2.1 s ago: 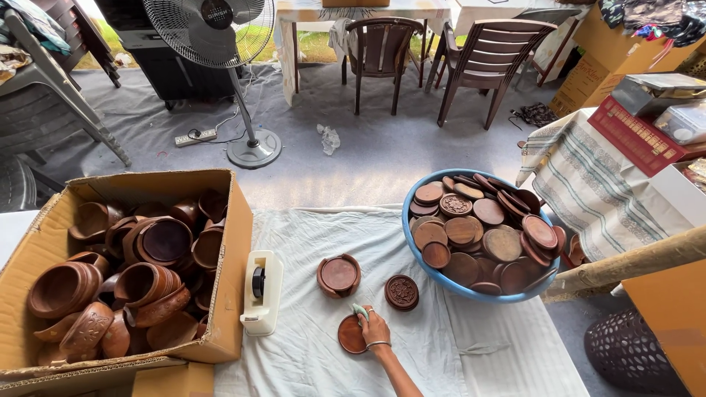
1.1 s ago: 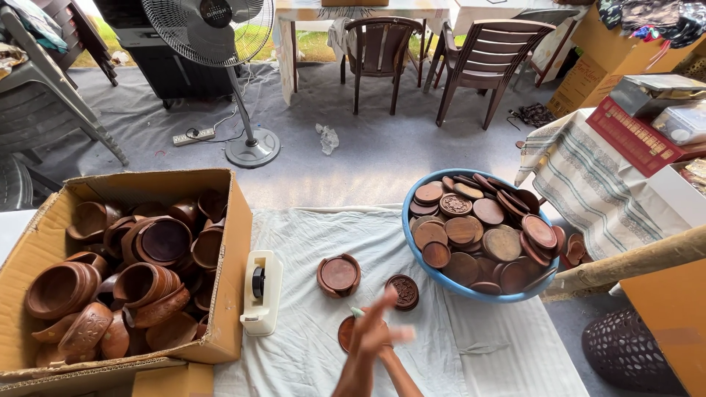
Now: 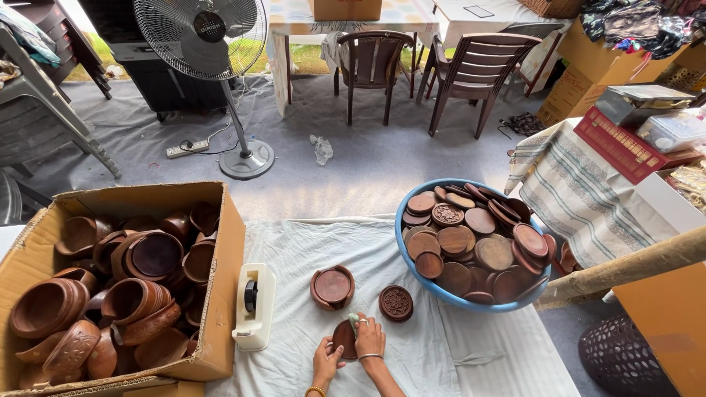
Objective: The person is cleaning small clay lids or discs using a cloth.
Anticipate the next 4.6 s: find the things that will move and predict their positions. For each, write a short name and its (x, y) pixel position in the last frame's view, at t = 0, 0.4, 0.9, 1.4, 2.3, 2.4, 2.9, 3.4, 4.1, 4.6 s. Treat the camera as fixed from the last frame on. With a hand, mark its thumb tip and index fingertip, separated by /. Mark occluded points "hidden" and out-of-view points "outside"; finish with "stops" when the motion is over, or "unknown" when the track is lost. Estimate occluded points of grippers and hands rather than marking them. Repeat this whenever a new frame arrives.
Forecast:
plain round brown disc: (346, 341) (336, 346) (349, 342) (333, 349) (335, 348) (335, 347) (335, 350) (336, 348) (335, 354) (331, 355)
small green cloth: (354, 320) (339, 324) (335, 330) (335, 327) (337, 327) (335, 329) (336, 332) (341, 328) (338, 331) (335, 330)
left hand: (342, 344)/(339, 336) (344, 351)/(338, 332) (342, 353)/(339, 342) (343, 359)/(336, 346) (344, 359)/(332, 337) (346, 359)/(333, 337) (345, 357)/(345, 351) (345, 355)/(343, 348) (342, 360)/(342, 352) (337, 359)/(338, 355)
right hand: (359, 326)/(360, 314) (337, 346)/(324, 330) (337, 343)/(327, 329) (338, 343)/(327, 325) (333, 344)/(325, 327) (337, 339)/(330, 322) (340, 344)/(330, 333) (343, 338)/(338, 321) (336, 354)/(324, 331) (335, 346)/(327, 326)

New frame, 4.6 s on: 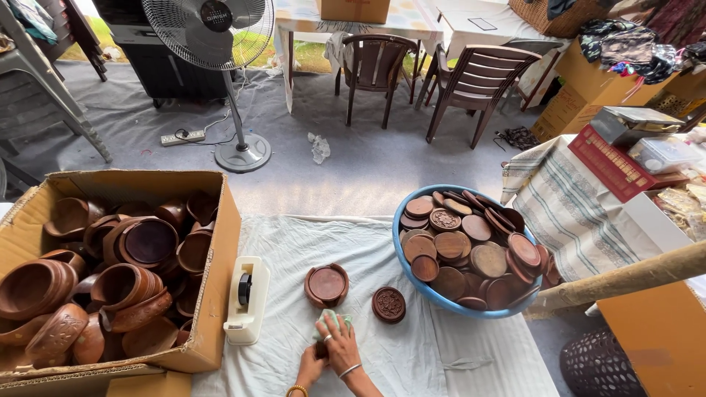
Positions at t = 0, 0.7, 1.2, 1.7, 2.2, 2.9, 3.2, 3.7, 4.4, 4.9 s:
plain round brown disc: (324, 347) (338, 340) (339, 339) (332, 338) (329, 340) (327, 346) (335, 343) (336, 341) (335, 344) (342, 343)
small green cloth: (331, 322) (337, 327) (349, 320) (343, 321) (341, 318) (335, 325) (341, 323) (336, 320) (345, 324) (349, 328)
left hand: (331, 351)/(331, 347) (340, 341)/(342, 338) (338, 340)/(340, 335) (338, 340)/(339, 333) (338, 341)/(338, 335) (337, 348)/(337, 345) (341, 347)/(340, 338) stops
right hand: (330, 338)/(324, 318) (345, 332)/(339, 318) (347, 324)/(345, 312) (336, 340)/(328, 312) (333, 340)/(322, 322) (332, 340)/(324, 326) (340, 331)/(334, 314) (328, 344)/(316, 323) (337, 341)/(327, 320) (352, 330)/(348, 319)

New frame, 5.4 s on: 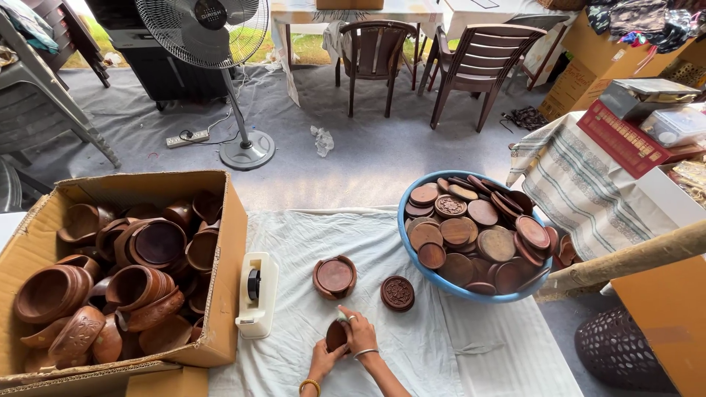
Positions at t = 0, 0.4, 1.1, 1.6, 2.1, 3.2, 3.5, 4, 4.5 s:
right hand: (342, 324)/(336, 308) (332, 336)/(320, 325) (338, 332)/(323, 321) (354, 325)/(347, 314) (343, 326)/(336, 313) (355, 323)/(351, 313) (334, 342)/(325, 334) (346, 328)/(338, 311) (353, 325)/(350, 312)

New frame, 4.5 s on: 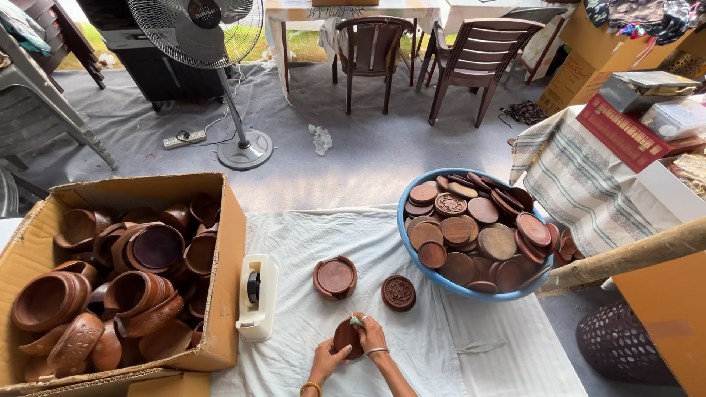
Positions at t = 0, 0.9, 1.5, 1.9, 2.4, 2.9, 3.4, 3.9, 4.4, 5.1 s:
small green cloth: (356, 321) (354, 319) (344, 328) (344, 328) (347, 326) (345, 323) (353, 337) (344, 322) (353, 322) (344, 315)
left hand: (350, 345)/(349, 341) (349, 342)/(348, 336) (328, 327)/(338, 326) stops
right hand: (355, 325)/(352, 313) (353, 325)/(346, 307) (348, 343)/(336, 328) (342, 342)/(335, 328) (353, 329)/(344, 317) (353, 324)/(342, 316) (351, 342)/(347, 335) (339, 336)/(335, 321) (358, 329)/(346, 318) (340, 326)/(333, 314)

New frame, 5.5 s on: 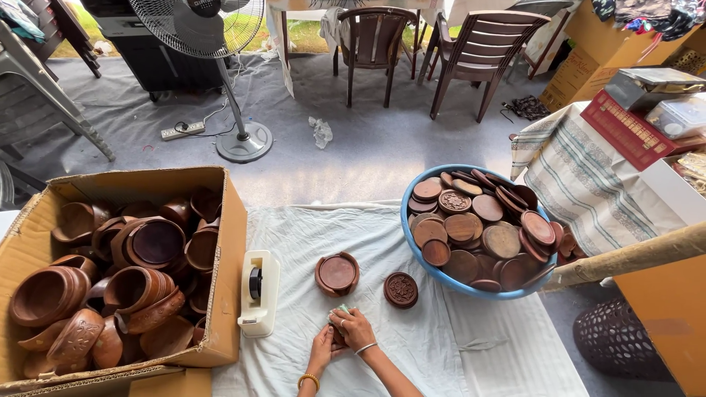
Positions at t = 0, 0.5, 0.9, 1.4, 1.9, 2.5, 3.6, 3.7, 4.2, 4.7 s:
plain round brown disc: (344, 333) (347, 330) (349, 329) (347, 328) (346, 327) (348, 330) (356, 318) (344, 336) (343, 340) (348, 336)
small green cloth: (340, 314) (367, 326) (351, 329) (360, 323) (349, 321) (345, 335) (363, 318) (350, 334) (354, 338) (360, 320)
right hand: (338, 325)/(332, 314) (355, 333)/(358, 315) (347, 354)/(336, 332) (349, 332)/(356, 310) (330, 348)/(330, 317) (337, 352)/(336, 325) (362, 325)/(359, 310) (354, 338)/(346, 325) (355, 334)/(351, 323) (357, 332)/(348, 310)

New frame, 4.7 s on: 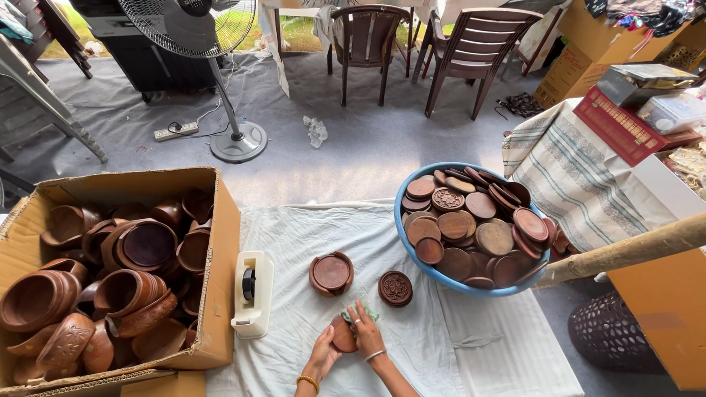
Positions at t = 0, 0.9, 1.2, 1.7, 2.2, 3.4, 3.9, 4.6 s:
small green cloth: (359, 316) (342, 329) (356, 318) (351, 315) (345, 322) (349, 331) (346, 337) (360, 327)
left hand: (331, 324)/(342, 318) (316, 324)/(337, 323) (315, 322)/(339, 318) (326, 327)/(341, 322) (317, 324)/(336, 319) (332, 328)/(342, 322) stops
right hand: (355, 328)/(346, 307) (331, 346)/(325, 323) (341, 330)/(339, 308) (338, 328)/(335, 308) (333, 341)/(325, 320) (351, 338)/(343, 317) (349, 344)/(334, 329) (362, 332)/(351, 316)

